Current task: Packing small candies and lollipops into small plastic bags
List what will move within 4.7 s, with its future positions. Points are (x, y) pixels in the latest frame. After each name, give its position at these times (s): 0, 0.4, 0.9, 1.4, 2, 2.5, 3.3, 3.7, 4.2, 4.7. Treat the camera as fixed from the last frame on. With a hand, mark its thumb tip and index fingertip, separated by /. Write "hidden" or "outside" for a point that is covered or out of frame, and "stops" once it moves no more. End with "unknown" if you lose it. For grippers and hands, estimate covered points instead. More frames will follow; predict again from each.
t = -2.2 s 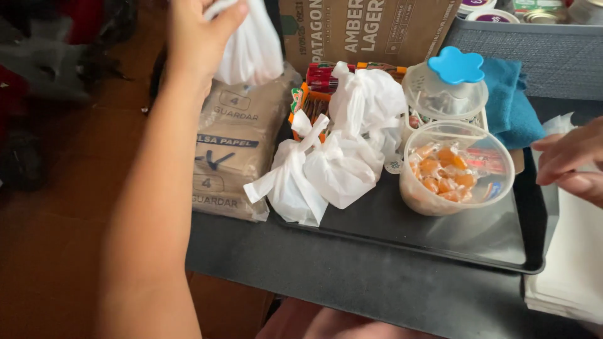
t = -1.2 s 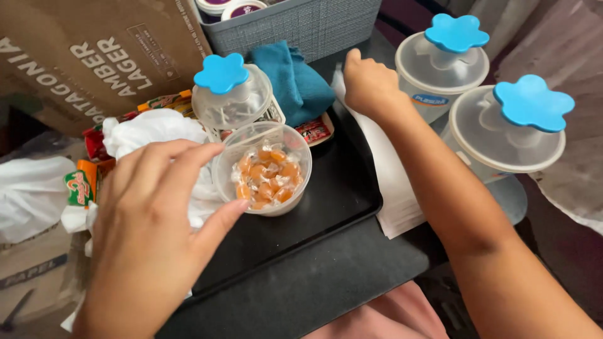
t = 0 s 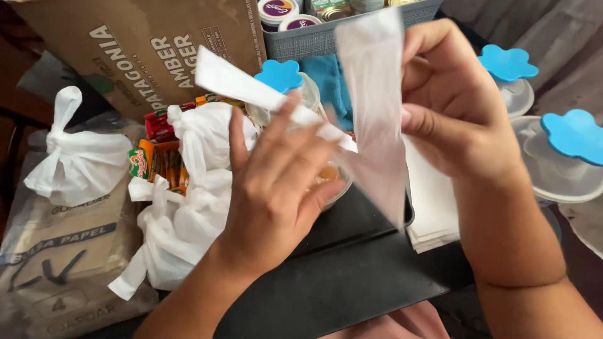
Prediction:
small white plastic bag: (375, 141) (365, 210) (350, 165) (310, 220) (319, 177) (338, 149) (331, 226) (332, 235) (303, 211) (291, 190)
clear plastic tub of orange candies: (330, 177) (330, 177) (330, 177) (330, 177) (330, 177) (330, 177) (330, 177) (330, 177) (377, 163) (365, 168)
left hand: (342, 173)/(337, 146) (324, 163)/(314, 138) (310, 167)/(302, 169) (289, 151)/(276, 179) (242, 130)/(261, 122) (281, 161)/(297, 156) (326, 277)/(305, 252) (314, 265)/(293, 251) (278, 235)/(272, 240) (295, 253)/(288, 256)
right hand: (400, 113)/(407, 58) (382, 76)/(393, 34) (370, 70)/(388, 37) (340, 201)/(293, 131) (359, 143)/(346, 136) (390, 90)/(369, 105) (351, 235)/(364, 234) (345, 229)/(337, 194) (405, 198)/(404, 186) (287, 215)/(287, 208)

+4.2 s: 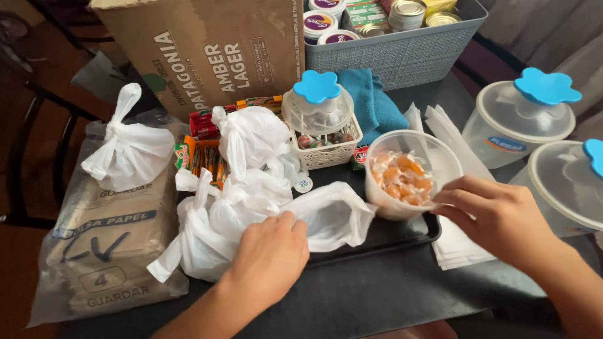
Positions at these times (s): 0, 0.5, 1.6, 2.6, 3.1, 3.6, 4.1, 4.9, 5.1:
small white plastic bag: (328, 217) (318, 196) (324, 207) stops
wrapped orange candy: hidden hidden hidden hidden hidden (333, 212) (333, 225) stops
left hand: (304, 237)/(297, 241) (320, 256)/(312, 259) (291, 245)/(307, 230) (303, 246)/(310, 245) (315, 253)/(320, 255) stops
right hand: (436, 212)/(435, 200) (313, 219)/(314, 212) (409, 163)/(400, 164) (385, 158)/(394, 161) (391, 162)/(390, 165) (355, 168)/(357, 170) (398, 159)/(397, 157) (397, 164)/(397, 167) (396, 141)/(391, 140)

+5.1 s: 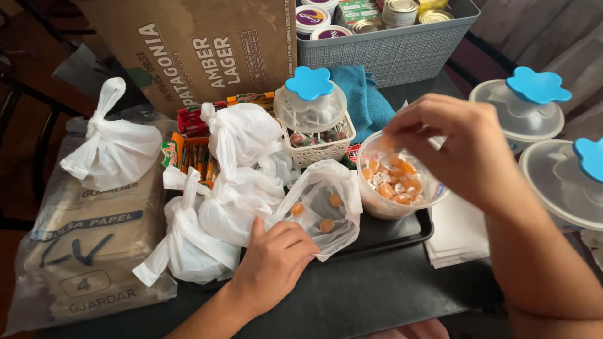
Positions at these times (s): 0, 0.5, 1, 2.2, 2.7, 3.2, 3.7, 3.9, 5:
right hand: (391, 140)/(387, 140) (384, 183)/(382, 180) (368, 173)/(369, 150) (395, 176)/(397, 171) (384, 150)/(380, 147) (386, 186)/(390, 189) (397, 163)/(395, 164) (359, 185)/(355, 171) (379, 165)/(389, 157)

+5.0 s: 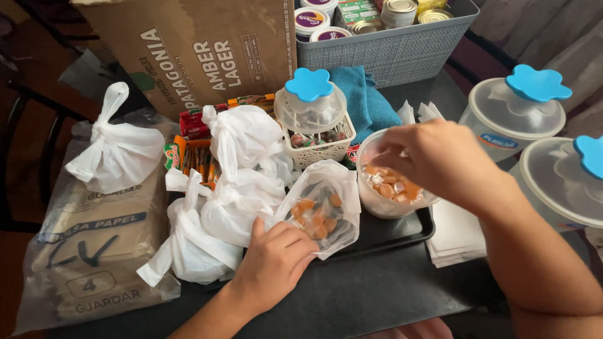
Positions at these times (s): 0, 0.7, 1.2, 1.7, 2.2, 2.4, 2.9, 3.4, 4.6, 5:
right hand: (379, 165)/(388, 156) (374, 167)/(375, 157) (386, 170)/(383, 166) (366, 171)/(361, 163) (402, 165)/(393, 167) (397, 166)/(389, 168) (397, 159)/(392, 160) (377, 176)/(376, 177) (389, 182)/(386, 178) (401, 182)/(397, 171)

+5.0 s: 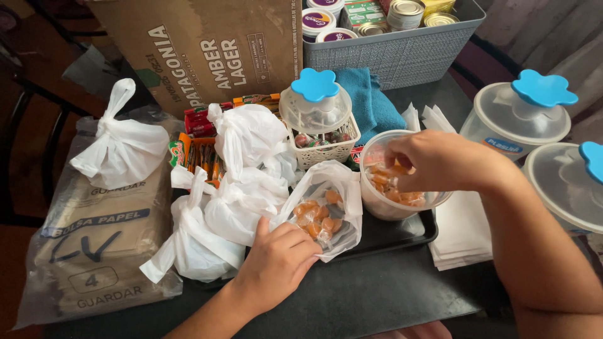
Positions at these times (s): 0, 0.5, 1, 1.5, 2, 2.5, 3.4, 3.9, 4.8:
right hand: (405, 183)/(401, 172) (367, 175)/(362, 167) (408, 150)/(404, 158) (390, 172)/(392, 177) (377, 160)/(381, 148) (385, 171)/(383, 170) (387, 182)/(376, 174) (400, 172)/(392, 165) (395, 175)/(395, 177)

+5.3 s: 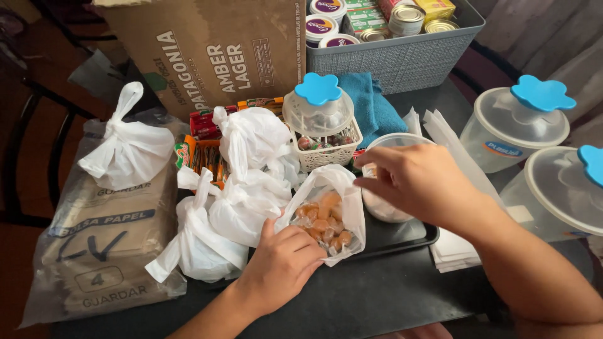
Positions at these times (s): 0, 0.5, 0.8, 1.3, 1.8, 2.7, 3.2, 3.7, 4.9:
small white plastic bag: (325, 213) (325, 212) (324, 213) (325, 213) (324, 213) (300, 210) (356, 240) (346, 234) (328, 226)
left hand: (321, 259)/(320, 261) (321, 260)/(319, 262) (321, 259)/(319, 261) (321, 260)/(318, 262) (322, 262)/(319, 256) (241, 220)/(257, 195) (362, 218)/(356, 143) (346, 173)/(353, 162) (314, 158)/(310, 145)
right hand: (363, 181)/(365, 168) (402, 192)/(403, 190) (386, 171)/(391, 163) (411, 169)/(404, 174) (365, 170)/(362, 158) (394, 148)/(390, 153) (367, 192)/(355, 194) (354, 159)/(351, 157) (378, 226)/(395, 234)

